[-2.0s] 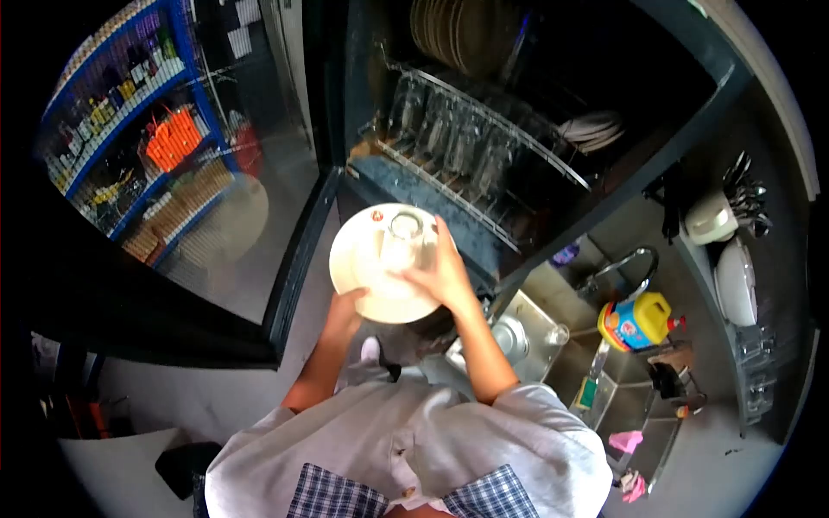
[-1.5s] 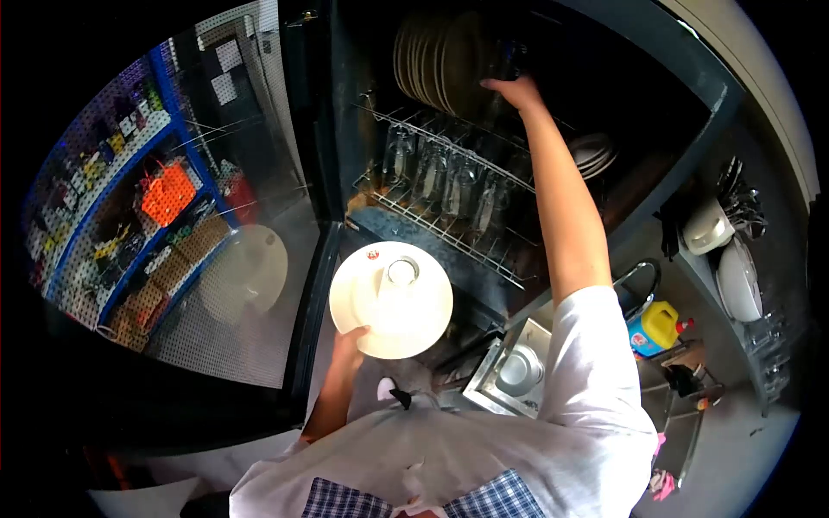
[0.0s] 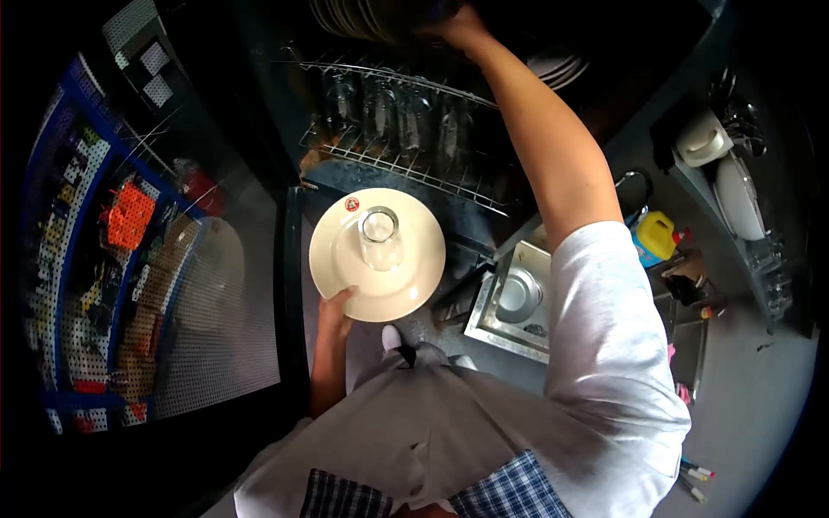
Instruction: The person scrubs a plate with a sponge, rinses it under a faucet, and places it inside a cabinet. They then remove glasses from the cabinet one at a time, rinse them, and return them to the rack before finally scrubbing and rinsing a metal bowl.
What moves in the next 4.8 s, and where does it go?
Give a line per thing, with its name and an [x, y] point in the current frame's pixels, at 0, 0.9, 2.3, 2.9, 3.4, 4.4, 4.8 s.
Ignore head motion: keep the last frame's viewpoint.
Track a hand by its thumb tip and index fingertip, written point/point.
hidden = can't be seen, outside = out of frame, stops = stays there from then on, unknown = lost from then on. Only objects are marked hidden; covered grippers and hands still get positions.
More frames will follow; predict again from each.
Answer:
cream ceramic plate: [377, 255] [386, 265] [393, 266] [392, 263] [392, 263] [393, 266] [385, 266]
clear drinking glass: [380, 240] [387, 246] [394, 249] [384, 256] [382, 260] [504, 156] [507, 143]
clear drinking glass: [434, 13] [502, 96] [502, 151] [499, 128] [495, 137] hidden hidden
right hand: [413, 29]/outside [482, 128]/[503, 63] [475, 172]/[513, 160] [478, 139]/[521, 136] [485, 145]/[525, 145] [477, 167]/[509, 156] [478, 158]/[505, 153]

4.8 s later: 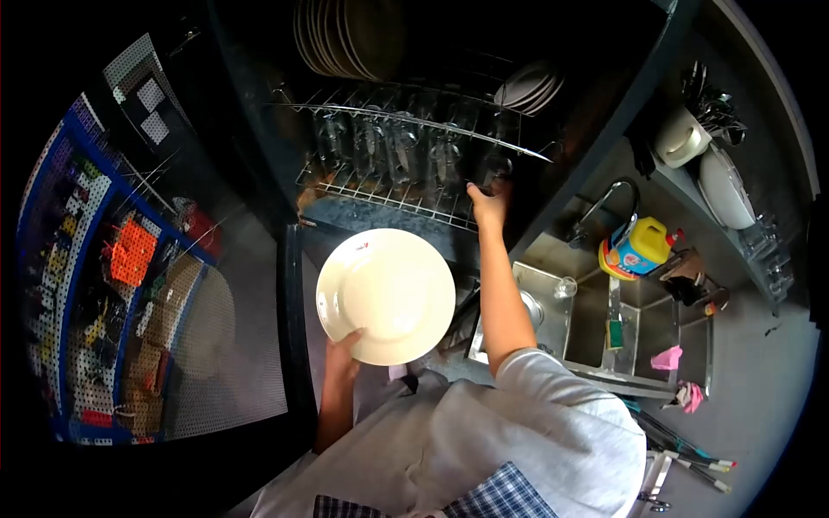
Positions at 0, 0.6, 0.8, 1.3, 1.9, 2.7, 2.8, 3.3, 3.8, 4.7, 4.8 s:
cream ceramic plate: [385, 297] [381, 293] [388, 271] [393, 80] [381, 17] [393, 6] [390, 8] [383, 23] [384, 34] hidden hidden
clear drinking glass: [494, 168] [495, 191] [495, 191] hidden hidden hidden hidden hidden hidden hidden hidden
left hand: [360, 333]/[351, 314] [349, 339]/[338, 311] [344, 315]/[331, 286] [345, 109]/[332, 84] [351, 22]/[352, 18] [383, 29]/[374, 9] [379, 34]/[371, 17] [385, 21]/[365, 21] [368, 24]/[360, 12] [386, 113]/[373, 92] [446, 210]/[438, 186]
right hand: [467, 186]/[493, 179] [461, 240]/[467, 224] [469, 253]/[454, 235] [482, 77]/[481, 64] [416, 35]/[413, 32] [385, 25]/[383, 22] [383, 26]/[381, 24] [379, 37]/[378, 36] [379, 43]/[380, 45] [498, 242]/[502, 220] [529, 324]/[522, 303]

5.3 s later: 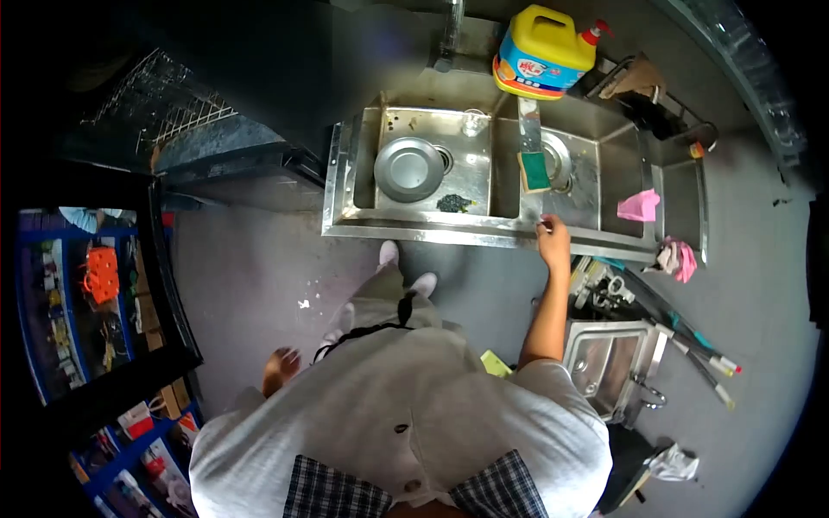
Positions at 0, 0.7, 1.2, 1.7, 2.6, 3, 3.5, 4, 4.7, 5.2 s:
shallow metal bowl: [408, 170] [408, 168] [406, 162] [425, 139] [436, 128] [450, 147] [468, 145] [480, 140] [492, 136] [499, 105]
yellow and green sponge: [534, 171] [548, 174] [576, 199] [545, 131] [449, 116] hidden hidden hidden hidden [526, 131]
left hand: [280, 348]/[287, 345] [437, 190]/[433, 174] [430, 179]/[427, 168] [404, 121]/[409, 122] [426, 125]/[425, 124] [428, 141]/[427, 137] [445, 146]/[444, 140] [465, 141]/[466, 135] [479, 136]/[479, 127] [484, 107]/[484, 99]
right hand: [539, 225]/[541, 219] [541, 179]/[567, 159] [569, 202]/[592, 187] [534, 139]/[548, 111] [444, 111]/[455, 98] [464, 118]/[469, 110] [452, 135]/[454, 118] [502, 127]/[512, 111] [527, 106]/[516, 109] [521, 131]/[543, 112]

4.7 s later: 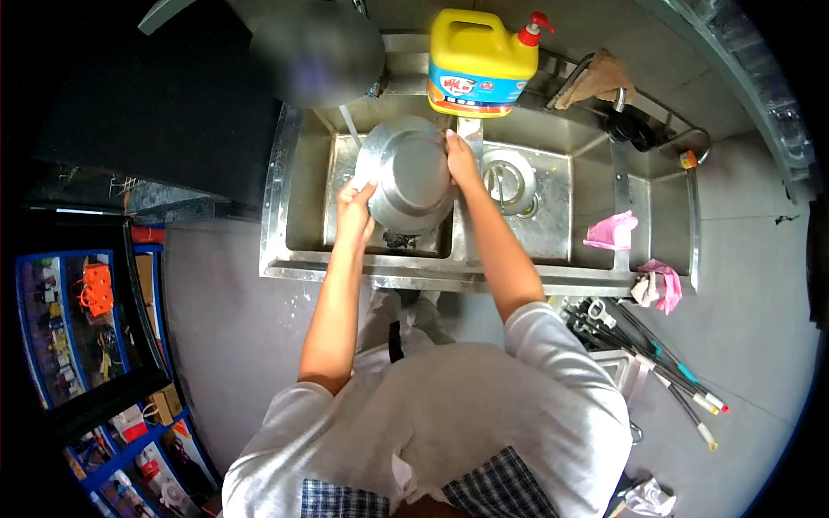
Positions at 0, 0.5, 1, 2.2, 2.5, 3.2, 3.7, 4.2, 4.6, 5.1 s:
shallow metal bowl: [405, 174] [412, 137] [417, 140] [431, 146] [441, 134] [421, 148] [415, 176] [407, 180] [403, 175] [411, 171]
yellow and green sponge: hidden [424, 171] hidden hidden hidden [489, 156] [388, 166] [398, 160] [400, 161] [418, 159]
left hand: [374, 181]/[377, 170] [378, 148]/[381, 136] [370, 135]/[390, 127] [395, 130]/[410, 125] [399, 125]/[413, 114] [360, 162]/[363, 151] [380, 153]/[406, 140] [371, 169]/[385, 152] [367, 168]/[389, 150] [372, 166]/[394, 150]
right hand: [451, 132]/[444, 135] [418, 171]/[447, 145] [374, 125]/[384, 89] [390, 165]/[400, 126] [398, 149]/[417, 108] [473, 140]/[473, 129] [374, 169]/[390, 150] [396, 169]/[399, 132] [393, 169]/[399, 133] [414, 163]/[433, 129]

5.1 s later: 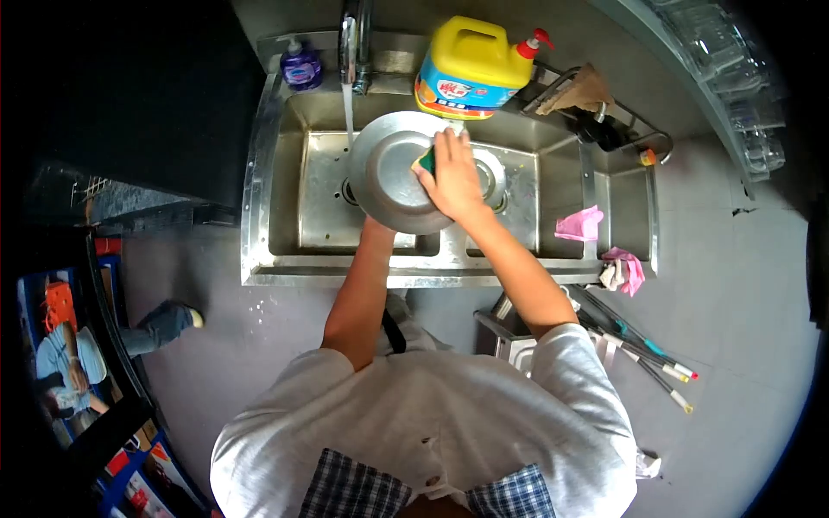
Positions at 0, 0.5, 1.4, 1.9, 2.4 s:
shallow metal bowl: [408, 172] [422, 160] [438, 167] [385, 195] [381, 215]
yellow and green sponge: [426, 162] [407, 198] [418, 202] [509, 189] [530, 216]
left hand: [370, 167]/[390, 150] [380, 152]/[406, 137] [396, 147]/[417, 150] [345, 185]/[360, 189] [362, 207]/[361, 208]
right hand: [422, 166]/[442, 134] [425, 219]/[412, 196] [429, 239]/[430, 180] [525, 182]/[513, 177] [544, 213]/[535, 209]

